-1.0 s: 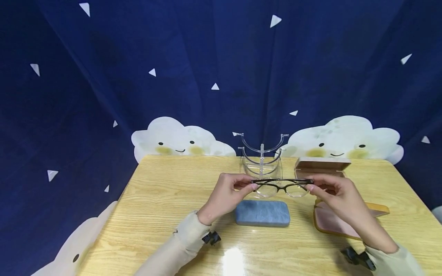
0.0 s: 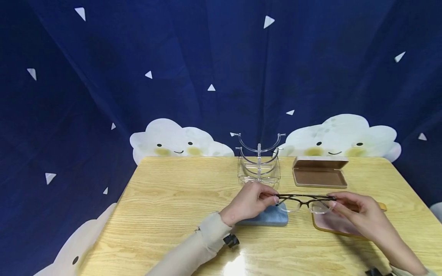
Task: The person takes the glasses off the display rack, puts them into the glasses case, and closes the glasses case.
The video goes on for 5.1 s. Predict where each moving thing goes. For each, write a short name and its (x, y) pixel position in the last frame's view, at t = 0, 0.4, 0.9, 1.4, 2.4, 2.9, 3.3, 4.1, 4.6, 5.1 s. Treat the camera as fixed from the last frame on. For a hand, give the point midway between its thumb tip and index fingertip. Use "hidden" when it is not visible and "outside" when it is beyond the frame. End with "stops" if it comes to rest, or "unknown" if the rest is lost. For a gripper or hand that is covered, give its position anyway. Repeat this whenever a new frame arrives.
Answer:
black-framed glasses: (305, 202) (315, 207) (324, 210) (336, 216) (347, 219) (349, 221) (346, 219) (340, 219) stops
left hand: (281, 197) (289, 201) (299, 205) (308, 209) (319, 212) (321, 213) (319, 214) (322, 198) (321, 202) (318, 210)
right hand: (331, 200) (340, 205) (349, 208) (359, 212) (376, 216) (373, 215) (376, 216) (386, 202) (380, 205) (380, 209)

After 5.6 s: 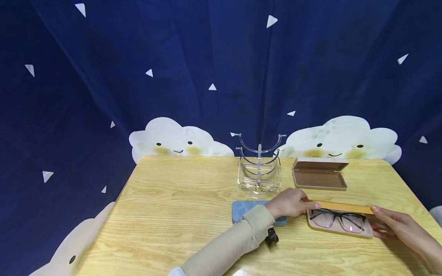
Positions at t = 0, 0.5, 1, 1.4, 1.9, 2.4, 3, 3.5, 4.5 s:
left hand: (313, 211) (309, 211) (308, 216) (306, 213) (305, 193) (288, 187) (266, 180) (246, 174) (242, 180)
right hand: (373, 209) (367, 209) (362, 214) (362, 213) (356, 203) (327, 195) (303, 188) (292, 185) (280, 188)

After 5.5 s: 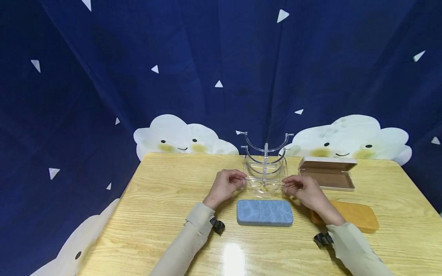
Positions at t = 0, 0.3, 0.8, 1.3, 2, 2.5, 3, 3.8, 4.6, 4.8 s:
thin metal-framed glasses: (264, 183) (265, 182) (264, 179) (264, 177) (266, 174) (268, 173) (269, 173) (273, 174) stops
left hand: (248, 180) (248, 178) (248, 175) (247, 173) (247, 171) (247, 169) (246, 169) (247, 165) stops
right hand: (284, 186) (285, 183) (286, 180) (286, 178) (290, 175) (294, 174) (299, 175) (305, 169) stops

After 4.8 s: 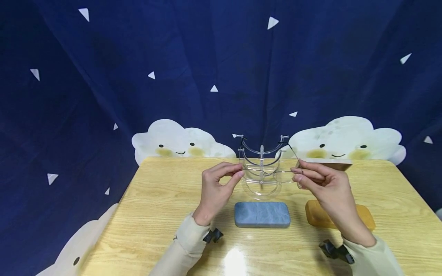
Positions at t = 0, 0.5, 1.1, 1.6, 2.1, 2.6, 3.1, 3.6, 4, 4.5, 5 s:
thin metal-framed glasses: (269, 174) (269, 175) (267, 175) (265, 175) (264, 172) (263, 172) (265, 172) (272, 169) (283, 165) (297, 162) (308, 161)
left hand: (245, 169) (246, 170) (243, 168) (241, 164) (240, 164) (241, 166) (243, 170) (251, 166) (263, 163) (274, 159) (285, 160)
right hand: (298, 168) (298, 170) (294, 175) (293, 175) (291, 173) (290, 174) (292, 172) (298, 168) (307, 165) (321, 160) (330, 158)

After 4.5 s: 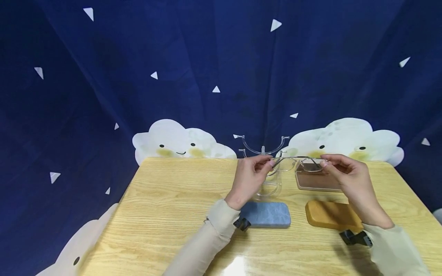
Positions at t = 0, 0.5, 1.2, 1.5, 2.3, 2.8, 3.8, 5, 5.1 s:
thin metal-framed glasses: (298, 163) (308, 162) (319, 162) (322, 162) (324, 170) (325, 175) (324, 179) stops
left hand: (276, 160) (286, 161) (297, 162) (301, 162) (306, 167) (305, 174) (302, 179) (300, 169) (301, 166)
right hand: (322, 160) (331, 159) (341, 158) (344, 159) (344, 169) (347, 172) (346, 177) (353, 170) (353, 166)

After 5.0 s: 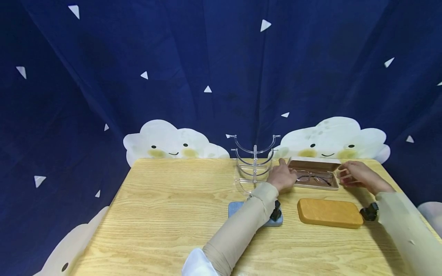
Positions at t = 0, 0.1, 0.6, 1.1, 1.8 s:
left hand: (291, 167) (293, 164) (294, 165) (295, 170) (293, 182)
right hand: (342, 167) (343, 164) (339, 164) (337, 168) (337, 179)

